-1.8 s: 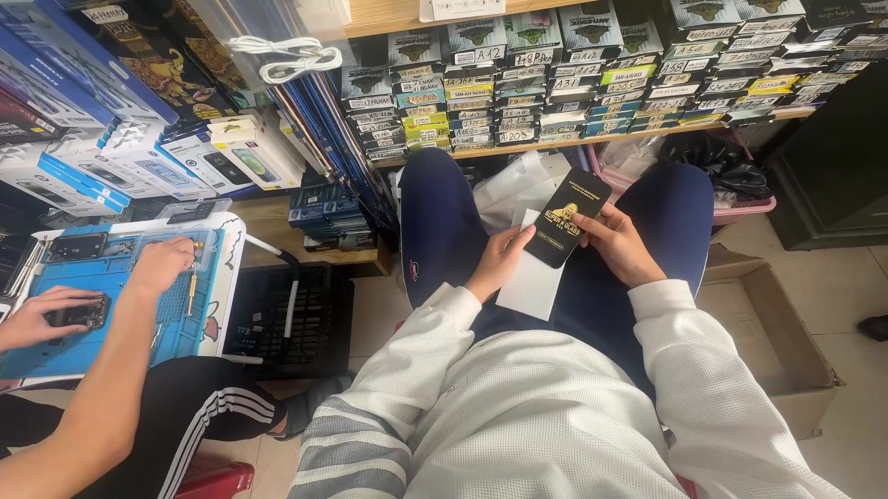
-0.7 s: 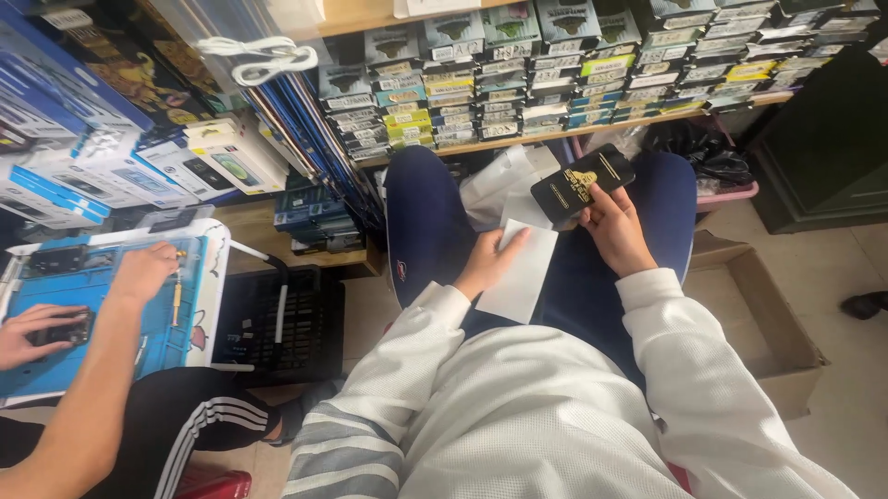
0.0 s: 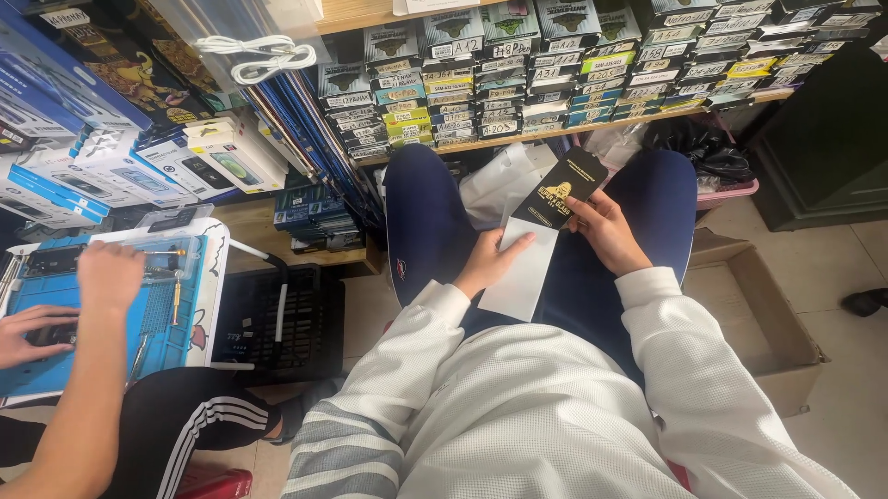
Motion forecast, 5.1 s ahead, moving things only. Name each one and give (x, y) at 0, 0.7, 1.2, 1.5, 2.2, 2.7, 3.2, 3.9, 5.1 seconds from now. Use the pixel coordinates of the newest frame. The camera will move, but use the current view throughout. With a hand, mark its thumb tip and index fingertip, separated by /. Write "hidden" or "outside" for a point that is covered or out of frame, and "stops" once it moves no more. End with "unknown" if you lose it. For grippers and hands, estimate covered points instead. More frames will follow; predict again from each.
black screen protector with gold print: (561, 193) (548, 206) (530, 223) (536, 207) hidden hidden hidden hidden hidden
white translucent sleeve: (519, 270) (526, 263) (523, 261) (527, 254) (543, 237) (755, 197) (688, 356) hidden hidden
stack of white sleeves: (509, 268) (514, 250) (511, 250) (513, 249) (515, 242) (529, 241) (529, 243) (521, 236) (514, 240)
left hand: (541, 234)/(530, 251) (540, 234)/(532, 252) (537, 228)/(531, 247) (534, 227)/(534, 241) (531, 220)/(532, 224) (531, 239)/(543, 237) (532, 238)/(544, 234) (521, 230)/(534, 229) (519, 222)/(519, 205)
right hand: (567, 199)/(565, 193) (562, 211)/(580, 167) (551, 228)/(548, 195) (555, 217)/(551, 199) (569, 201)/(570, 192) (803, 224)/(822, 213) (721, 374)/(728, 369) (728, 246)/(725, 241) (571, 197)/(569, 187)

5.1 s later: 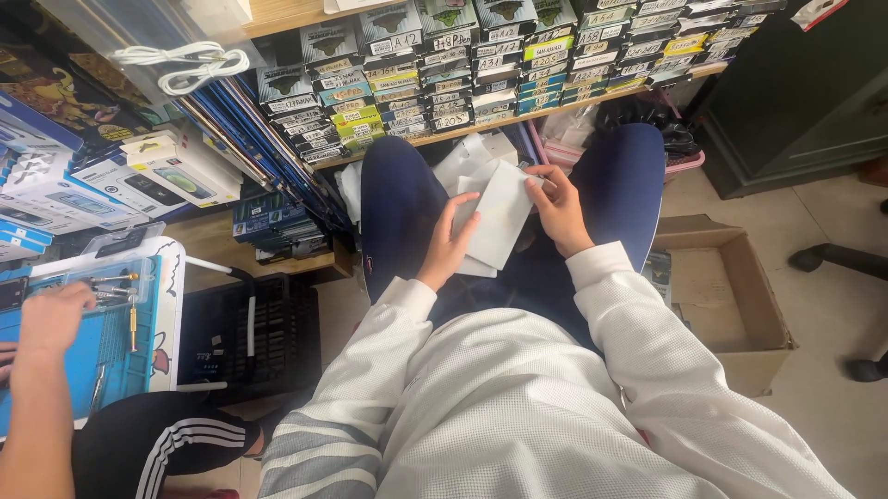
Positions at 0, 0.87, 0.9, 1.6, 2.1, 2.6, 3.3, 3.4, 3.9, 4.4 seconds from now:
black screen protector with gold print: hidden hidden hidden (522, 176) (529, 173) (578, 153) (512, 188) stops
white translucent sleeve: (499, 215) (504, 233) (505, 233) (508, 230) (508, 230) (495, 220) (489, 235) stops
stack of white sleeves: (475, 230) (485, 230) (485, 230) (486, 231) (487, 233) (486, 240) (484, 249) stops
left hand: (477, 212)/(477, 195) (505, 230)/(501, 240) (505, 230)/(502, 240) (515, 235)/(503, 245) (511, 230)/(500, 245) (493, 214)/(488, 236) stops
right hand: (528, 182)/(526, 173) (521, 186)/(519, 191) (520, 187)/(519, 192) (529, 180)/(527, 186) (542, 176)/(541, 192) (608, 147)/(606, 147) (536, 179)/(532, 150) (519, 194)/(509, 164) (518, 195)/(500, 182) (515, 200)/(510, 164)

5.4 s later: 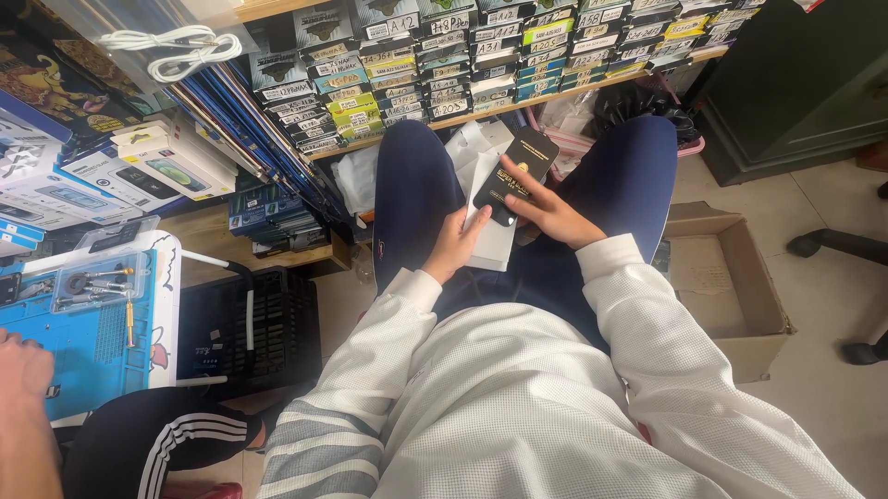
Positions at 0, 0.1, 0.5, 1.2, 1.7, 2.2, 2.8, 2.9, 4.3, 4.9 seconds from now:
black screen protector with gold print: (515, 176) (514, 175) (519, 177) (513, 172) (518, 177) (499, 164) (501, 166) (490, 162) (521, 179) (518, 177)
left hand: (493, 203)/(492, 228) (492, 204)/(492, 226) (495, 205)/(495, 225) (490, 203)/(490, 223) (495, 206)/(494, 228) (480, 197)/(486, 215) (482, 195)/(486, 220) (473, 196)/(480, 215) (496, 206)/(495, 228) (494, 204)/(494, 226)
right hand: (503, 203)/(500, 155) (495, 215)/(483, 176) (513, 188)/(500, 164) (497, 213)/(477, 193) (539, 165)/(551, 129) (501, 211)/(485, 197) (511, 184)/(505, 152) (495, 219)/(479, 192) (542, 158)/(555, 123) (511, 187)/(499, 164)

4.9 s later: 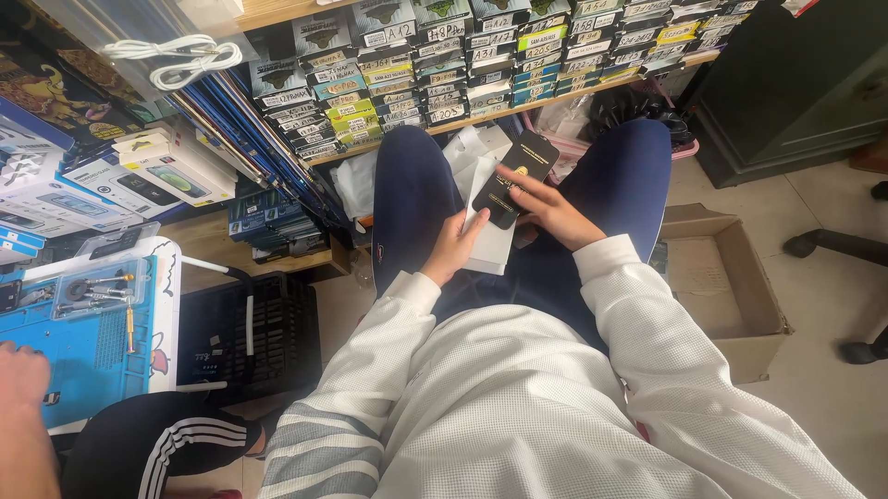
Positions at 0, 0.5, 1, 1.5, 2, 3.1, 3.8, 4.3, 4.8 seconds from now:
black screen protector with gold print: (515, 180) (507, 175) (509, 178) (493, 166) (505, 174) (518, 185) (514, 181) (502, 172) (509, 178)
left hand: (491, 207)/(492, 229) (484, 206)/(488, 227) (488, 205)/(490, 227) (475, 200)/(483, 217) (485, 202)/(489, 224) (495, 210)/(494, 232) (489, 208)/(490, 229) stops
right hand: (508, 190)/(496, 168) (493, 224)/(476, 197) (531, 172)/(545, 134) (495, 226)/(478, 215) (527, 176)/(527, 144) (527, 172)/(544, 129) (507, 192)/(499, 165) (501, 214)/(489, 179) (531, 172)/(539, 135)

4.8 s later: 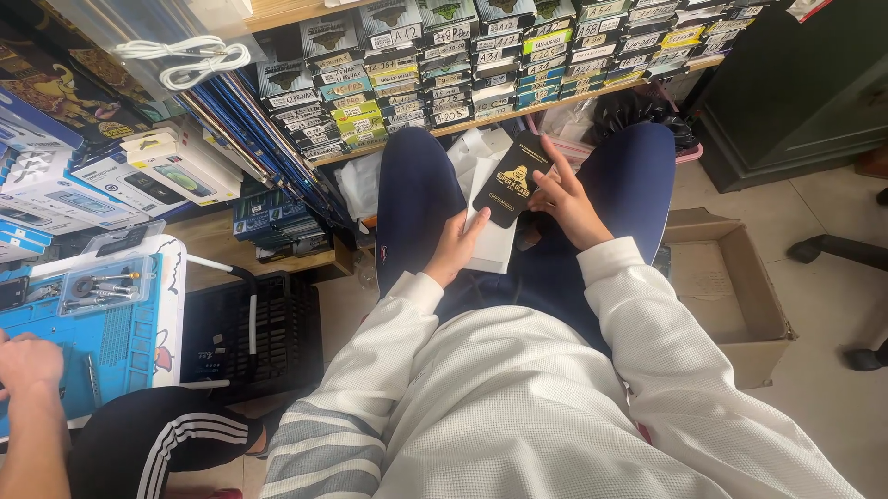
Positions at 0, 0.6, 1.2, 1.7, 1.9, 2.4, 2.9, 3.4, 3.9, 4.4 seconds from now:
black screen protector with gold print: (513, 180) (498, 168) (515, 177) (517, 193) (542, 169) (545, 156) (522, 172) (524, 176) (516, 182) (507, 186)
right hand: (535, 174)/(543, 138) (504, 224)/(486, 217) (530, 182)/(527, 172) (518, 189)/(514, 186) (544, 166)/(540, 163) (550, 165)/(546, 160) (527, 181)/(521, 170) (538, 175)/(548, 139) (534, 183)/(533, 158) (529, 189)/(520, 172)

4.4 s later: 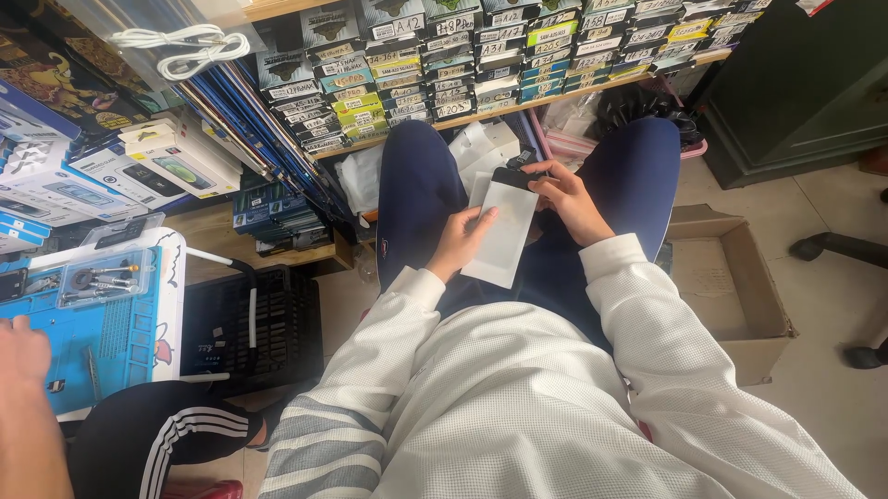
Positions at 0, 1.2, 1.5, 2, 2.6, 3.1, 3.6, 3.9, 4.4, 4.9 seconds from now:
white translucent sleeve: (499, 234) (678, 127) (736, 238) (662, 319) hidden hidden hidden hidden hidden hidden
left hand: (501, 210)/(505, 219) (488, 203)/(508, 208) (493, 205)/(510, 207) (496, 200)/(512, 204) (489, 210)/(504, 203) (486, 206)/(492, 190) (494, 208)/(486, 182) (505, 213)/(500, 215) (507, 214)/(500, 233) (506, 221)/(494, 240)
right hand: (532, 185)/(523, 167) (732, 142)/(741, 135) (768, 264)/(791, 263) (671, 338)/(678, 334) (676, 300)/(669, 295) (593, 146)/(586, 141) (529, 173)/(527, 169) (535, 168)/(530, 165) (525, 174)/(522, 180) (557, 156)/(549, 164)

